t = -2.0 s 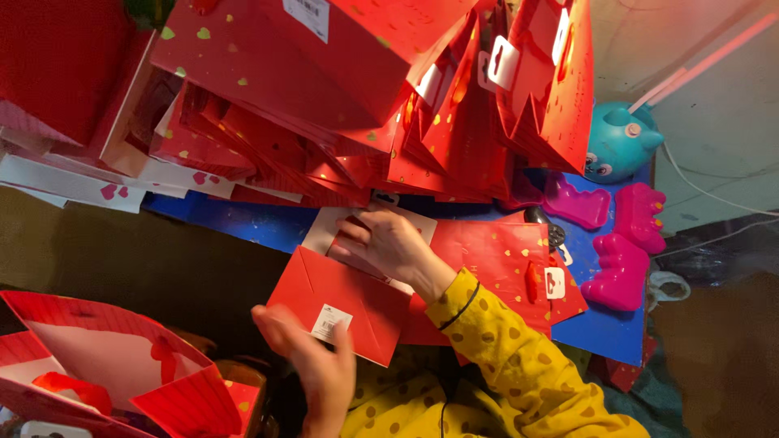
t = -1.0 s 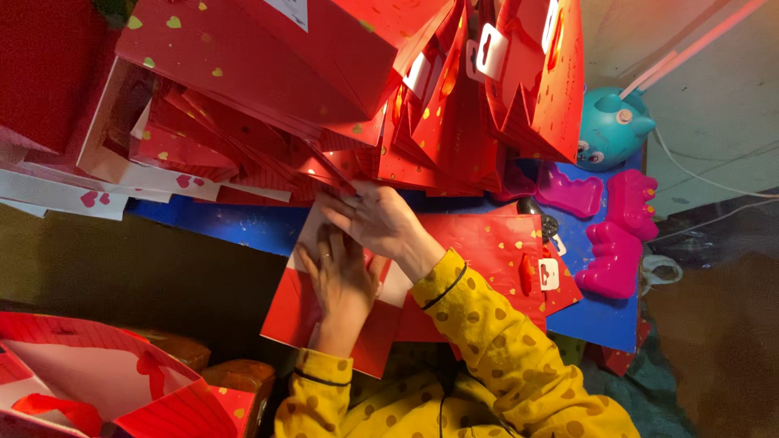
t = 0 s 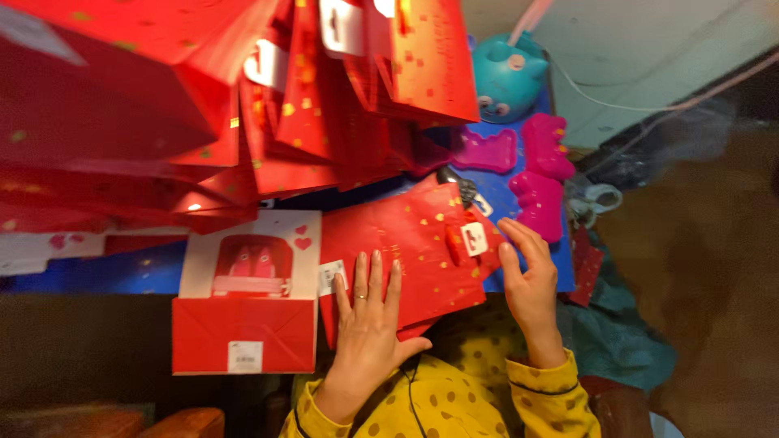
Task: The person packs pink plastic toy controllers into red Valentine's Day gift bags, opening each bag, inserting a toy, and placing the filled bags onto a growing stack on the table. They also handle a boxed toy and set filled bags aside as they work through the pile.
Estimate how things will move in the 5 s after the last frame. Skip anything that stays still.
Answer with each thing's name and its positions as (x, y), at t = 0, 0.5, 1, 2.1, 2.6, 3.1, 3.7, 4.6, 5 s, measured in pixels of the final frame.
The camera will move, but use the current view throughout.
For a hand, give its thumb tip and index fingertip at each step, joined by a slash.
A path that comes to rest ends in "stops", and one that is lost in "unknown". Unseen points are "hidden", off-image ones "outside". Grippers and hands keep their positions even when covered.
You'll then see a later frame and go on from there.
white and red gift bag with truck picture: (248, 292) (248, 292) (248, 292) (209, 315) (225, 303) stops
stack of flattened red gift bags: (402, 262) (403, 263) (389, 281) (375, 264) (381, 259) (384, 259) (384, 256) (397, 258) (390, 258)
black toy game controller: (460, 186) (460, 186) (460, 186) (465, 209) (479, 203) (482, 202) (494, 195) (557, 189) (557, 189)
left hand: (428, 343)/(392, 261) (429, 324)/(438, 267) (382, 341)/(409, 295) (319, 261)/(293, 230) (344, 272)/(316, 234) (432, 319)/(415, 255) (401, 302)/(422, 257) (422, 346)/(398, 277) (403, 326)/(391, 283)
right hand: (502, 244)/(501, 223) (486, 234)/(483, 211) (472, 251)/(462, 215) (481, 228)/(492, 197) (512, 214)/(517, 196) (485, 258)/(489, 241) (480, 211)/(498, 185) (472, 286)/(460, 271) (454, 293)/(444, 279)

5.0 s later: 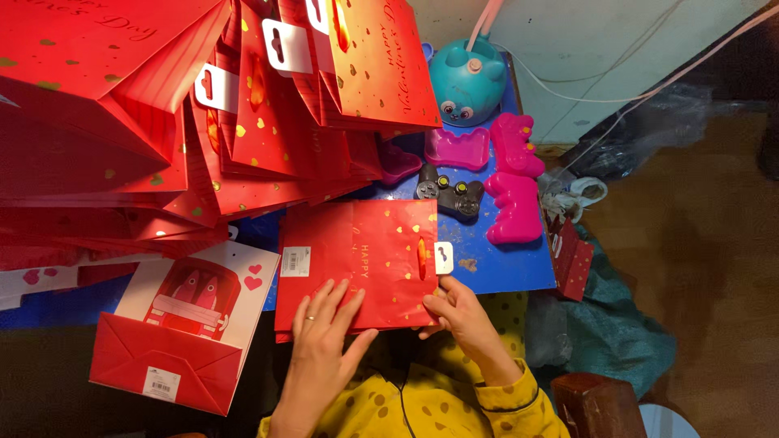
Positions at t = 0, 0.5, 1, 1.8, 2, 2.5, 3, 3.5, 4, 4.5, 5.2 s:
stack of flattened red gift bags: (359, 266) (374, 281) (386, 261) (352, 281) stops
plain pink controller-shaped shell: (399, 163) (399, 163) (399, 163) (399, 163) (399, 163) (403, 159) (421, 186) (410, 254) (377, 239) (367, 241) (400, 241)
red Valentine's gift bag with gold hearts: (375, 64) (375, 64) (375, 64) (375, 64) (375, 64) (375, 64) (375, 64) (375, 64) (396, 91) (349, 70) (354, 79)
left hand: (372, 332)/(357, 291) (321, 285)/(268, 239) (317, 292)/(285, 275) (410, 306)/(390, 254) (435, 330)/(418, 261) (433, 274)/(416, 229) (431, 254)/(406, 215) (383, 228)/(393, 214) (386, 245)/(374, 208) (376, 244)/(352, 205) (419, 267)/(374, 208)
right hand: (425, 296)/(416, 282) (475, 318)/(471, 313) (444, 276)/(472, 233) (428, 241)/(438, 218) (408, 188)/(408, 168) (412, 176)/(415, 167) (434, 200)/(438, 185) (445, 224)/(455, 193) (412, 154)/(411, 115) (396, 162)/(384, 90) (496, 148)/(534, 105)

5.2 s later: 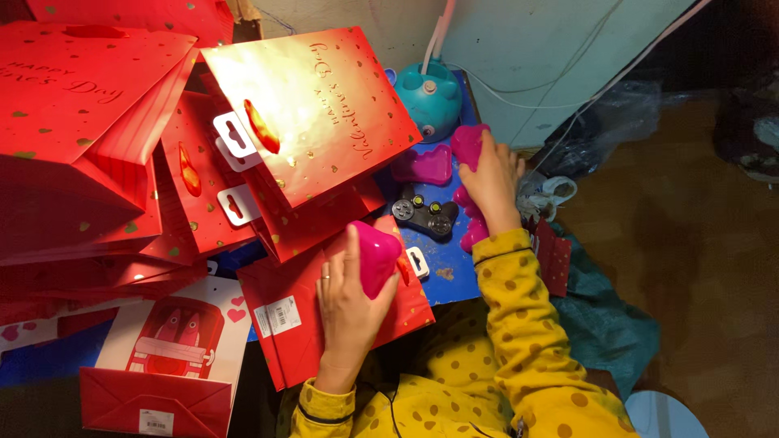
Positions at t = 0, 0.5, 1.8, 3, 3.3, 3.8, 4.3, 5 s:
plain pink controller-shaped shell: (374, 255) (340, 283) (382, 261) (382, 263) (382, 262) (381, 262) (361, 287) (381, 264)
pink controller shell with yellow buttons: (471, 146) (389, 251) (457, 269) (476, 139) (468, 146) (474, 150) stops
plain pink controller-shaped shell: (424, 165) (424, 165) (424, 165) (424, 165) (424, 165) (418, 164) (385, 248) (392, 256)
left hand: (395, 279)/(347, 228) (396, 275)/(382, 236) (398, 280)/(366, 235) (392, 292)/(365, 240) (391, 292)/(364, 241) (392, 288)/(365, 238) (415, 296)/(343, 241) (402, 278)/(359, 235)
right hand: (457, 160)/(486, 119) (400, 288)/(407, 227) (453, 291)/(460, 250) (460, 147)/(489, 120) (451, 143)/(480, 120) (438, 172)/(445, 166) (423, 267)/(425, 272) (430, 287)/(423, 280)

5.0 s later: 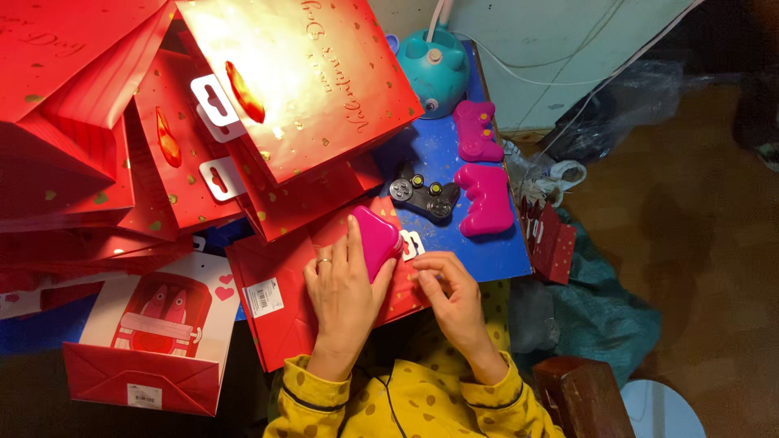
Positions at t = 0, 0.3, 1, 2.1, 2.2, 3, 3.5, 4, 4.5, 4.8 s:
plain pink controller-shaped shell: (371, 247) (369, 262) (488, 223) (496, 195) (496, 196) (505, 194) stops
plain pink controller-shaped shell: (376, 240) (372, 255) (490, 217) (498, 189) (498, 189) (508, 187) stops
red Valentine's gift bag with gold hearts: (304, 79) (304, 79) (304, 79) (304, 79) (304, 79) (304, 79) (304, 79) (314, 73) (412, 143) (360, 260)
left hand: (394, 262)/(349, 216) (362, 266)/(341, 231) (486, 265)/(460, 210) (504, 242)/(469, 191) (502, 244)/(470, 194) (508, 247)/(488, 205) (411, 284)/(409, 264) (385, 289)/(384, 273) (397, 268)/(375, 219) (349, 332)/(311, 206)
right hand: (422, 272)/(415, 265) (404, 281)/(407, 245) (500, 233)/(513, 206) (523, 189)/(520, 183) (520, 192)/(516, 189) (539, 196)/(558, 176) (363, 189)/(374, 154) (312, 165)/(305, 122) (488, 187)/(487, 159) (379, 338)/(382, 321)

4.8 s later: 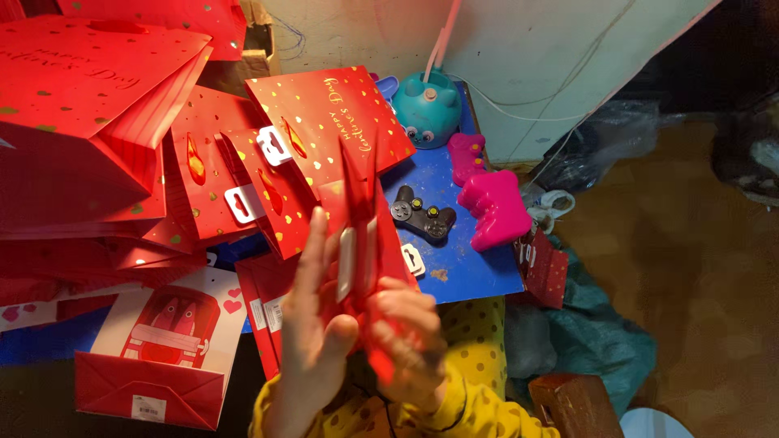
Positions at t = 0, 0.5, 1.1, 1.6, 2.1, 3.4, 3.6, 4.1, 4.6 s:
red Valentine's gift bag with gold hearts: (363, 255) (375, 284) (368, 293) (368, 305) (408, 308) (345, 280) (314, 312) (312, 325) (307, 325)
black toy game controller: hidden hidden hidden (346, 280) hidden (433, 206) (476, 147) (416, 210) (411, 211)
left hand: (353, 318)/(320, 215) (371, 306)/(364, 250) (351, 298)/(359, 275) (289, 267)/(287, 237) (362, 265)/(365, 237) (277, 258)/(273, 237) (234, 283)/(225, 264) (191, 322)/(197, 301) (210, 307)/(212, 272)
right hand: (378, 339)/(380, 321) (418, 330)/(426, 291) (392, 333)/(379, 316) (436, 406)/(463, 387) (399, 343)/(400, 324) (447, 244)/(440, 185) (485, 178)/(484, 130) (421, 215)/(423, 205) (418, 208)/(419, 177)

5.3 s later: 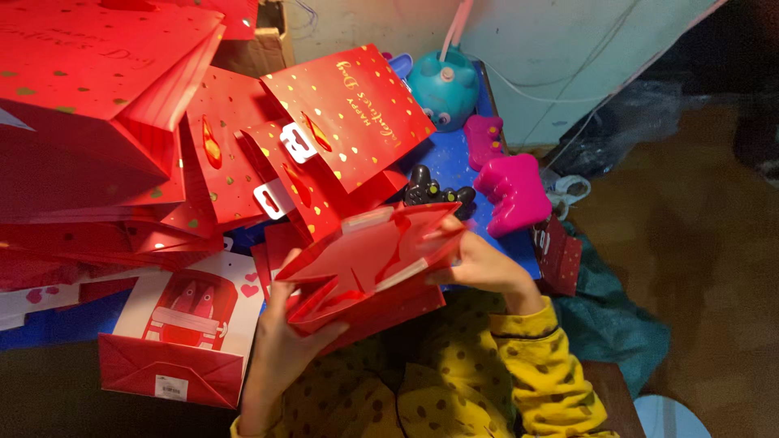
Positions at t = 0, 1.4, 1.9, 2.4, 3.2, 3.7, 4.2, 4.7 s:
red Valentine's gift bag with gold hearts: (368, 270) (363, 314) (342, 282) (335, 282) (334, 293) (334, 293) (334, 293) hidden
red Valentine's gift bag with gold hearts: (349, 116) (349, 116) (349, 116) (349, 116) (367, 93) (369, 139) (451, 218) (409, 237)
left hand: (346, 318)/(317, 270) (373, 373)/(384, 346) (361, 335)/(367, 300) (385, 330)/(363, 279) (395, 246)/(378, 207) (433, 258)/(361, 171) (352, 271)/(379, 213) (352, 247)/(362, 213)
right hand: (423, 285)/(411, 240) (415, 269)/(417, 230) (402, 256)/(398, 235) (356, 217)/(365, 182) (405, 121)/(400, 114) (435, 237)/(444, 213) (465, 303)/(537, 248) (441, 368)/(431, 341)

